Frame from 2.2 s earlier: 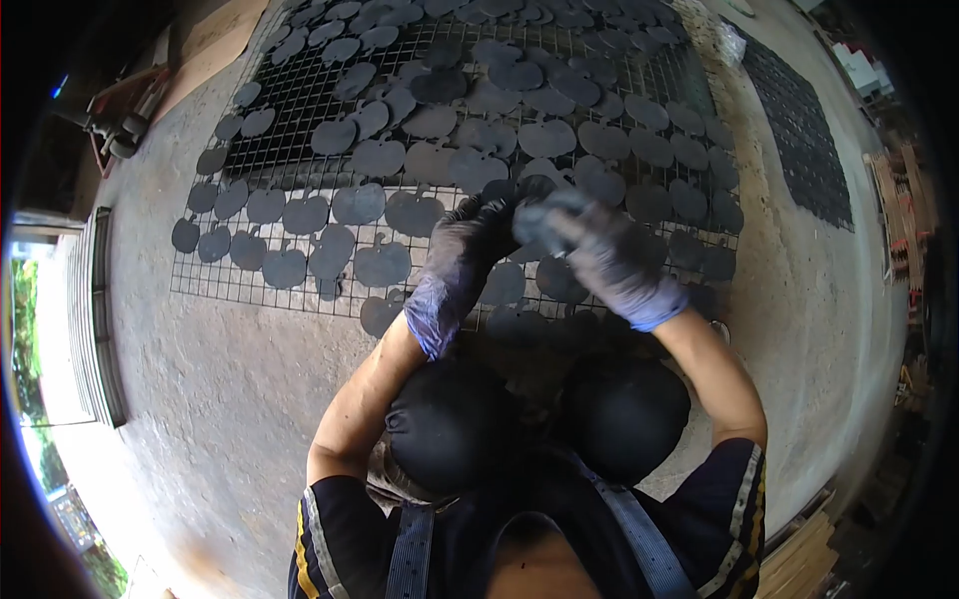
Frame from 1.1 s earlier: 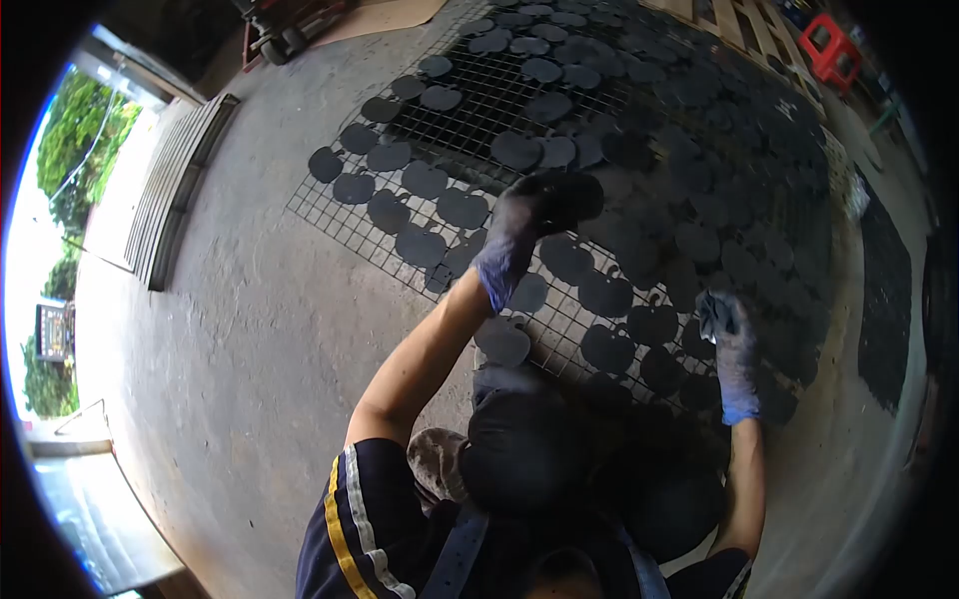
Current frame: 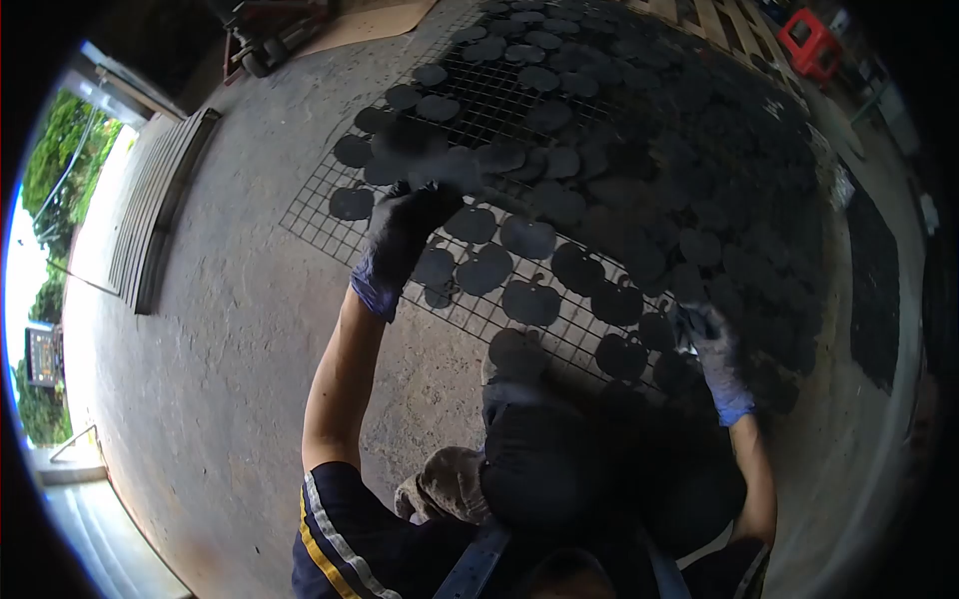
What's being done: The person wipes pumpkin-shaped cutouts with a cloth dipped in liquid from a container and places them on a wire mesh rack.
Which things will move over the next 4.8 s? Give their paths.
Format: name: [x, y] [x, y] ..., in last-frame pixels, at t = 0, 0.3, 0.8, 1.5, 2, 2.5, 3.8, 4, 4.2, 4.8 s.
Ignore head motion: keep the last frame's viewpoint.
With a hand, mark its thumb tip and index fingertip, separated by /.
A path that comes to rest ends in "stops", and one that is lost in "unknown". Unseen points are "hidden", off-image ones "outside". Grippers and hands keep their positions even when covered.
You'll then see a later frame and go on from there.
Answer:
dark stained cloth: [688, 322] [706, 309] [716, 318] [792, 344] [768, 513] [745, 468] [842, 499] [845, 477] [838, 468] [843, 448]
black pumpkin-shaped cutout: [435, 202] [694, 294] [698, 320] [727, 328] [799, 385] [809, 411] [865, 381] [865, 372] [863, 397] [832, 449]
left hand: [445, 206]/[451, 198] [696, 314]/[707, 288] [709, 345]/[710, 326] [707, 342]/[720, 317] [798, 369]/[793, 352] [800, 404]/[804, 392] [852, 371]/[858, 364] [847, 367]/[861, 354] [847, 398]/[858, 386] [817, 451]/[823, 442]
right hand: [687, 326]/[685, 308] [712, 323]/[720, 299] [721, 323]/[719, 307] [790, 356]/[795, 344] [776, 502]/[770, 504] [750, 466]/[750, 466] [842, 498]/[851, 491] [846, 478]/[856, 468] [843, 467]/[849, 456] [829, 456]/[847, 436]

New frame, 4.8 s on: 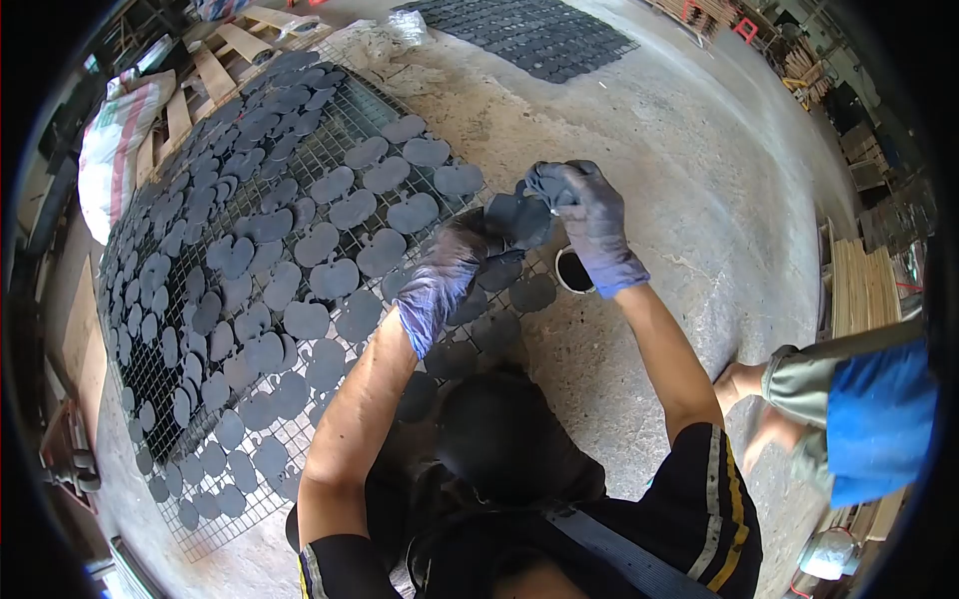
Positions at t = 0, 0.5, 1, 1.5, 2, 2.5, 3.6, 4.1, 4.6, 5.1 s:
dark stained cloth: [548, 184] [507, 214] [552, 198] [493, 255] [520, 233] [553, 202] [396, 266] [339, 322] [342, 318] [351, 319]
black pumpkin-shaped cutout: [518, 219] [503, 224] [499, 223] [499, 236] [489, 231] [483, 233] [168, 370] stops
left hand: [515, 241]/[516, 221] [500, 243]/[503, 224] [494, 241]/[500, 223] [477, 231]/[490, 223] [466, 226]/[475, 219] [464, 233]/[473, 225] [184, 422]/[181, 411] [161, 487]/[143, 497] [157, 480]/[141, 486] [170, 486]/[148, 472]
right hand: [551, 208]/[530, 176] [536, 221]/[515, 202] [544, 197]/[541, 186] [514, 251]/[490, 254] [544, 241]/[521, 218] [552, 205]/[543, 190] [400, 268]/[382, 253] [340, 327]/[324, 318] [338, 321]/[329, 312] [349, 325]/[334, 318]

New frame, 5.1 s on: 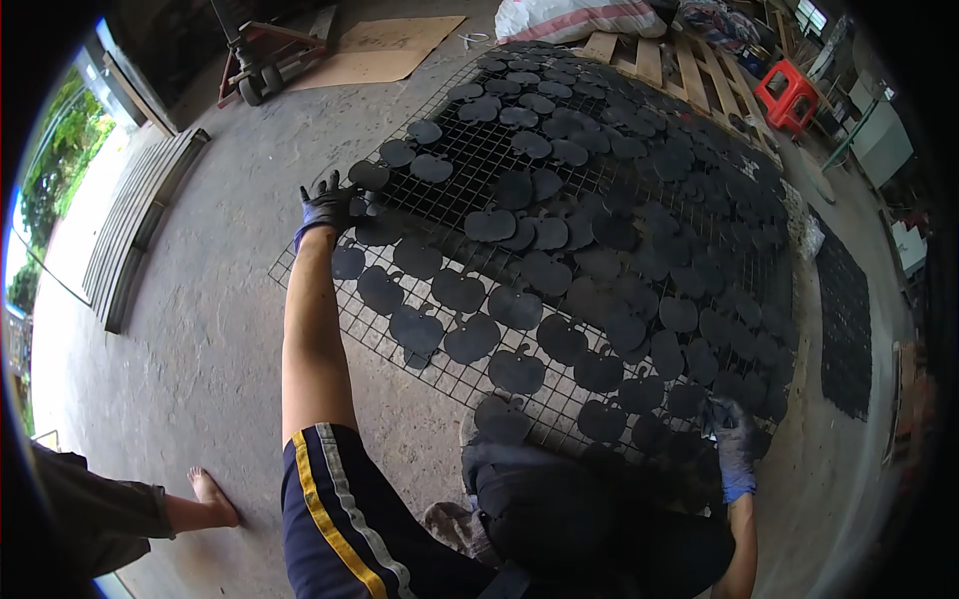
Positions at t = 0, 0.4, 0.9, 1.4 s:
black pumpkin-shaped cutout: [349, 207] [354, 208] [356, 204] [328, 225]
left hand: [362, 224]/[360, 185] [361, 225]/[358, 186] [359, 222]/[360, 183] [318, 195]/[332, 205]

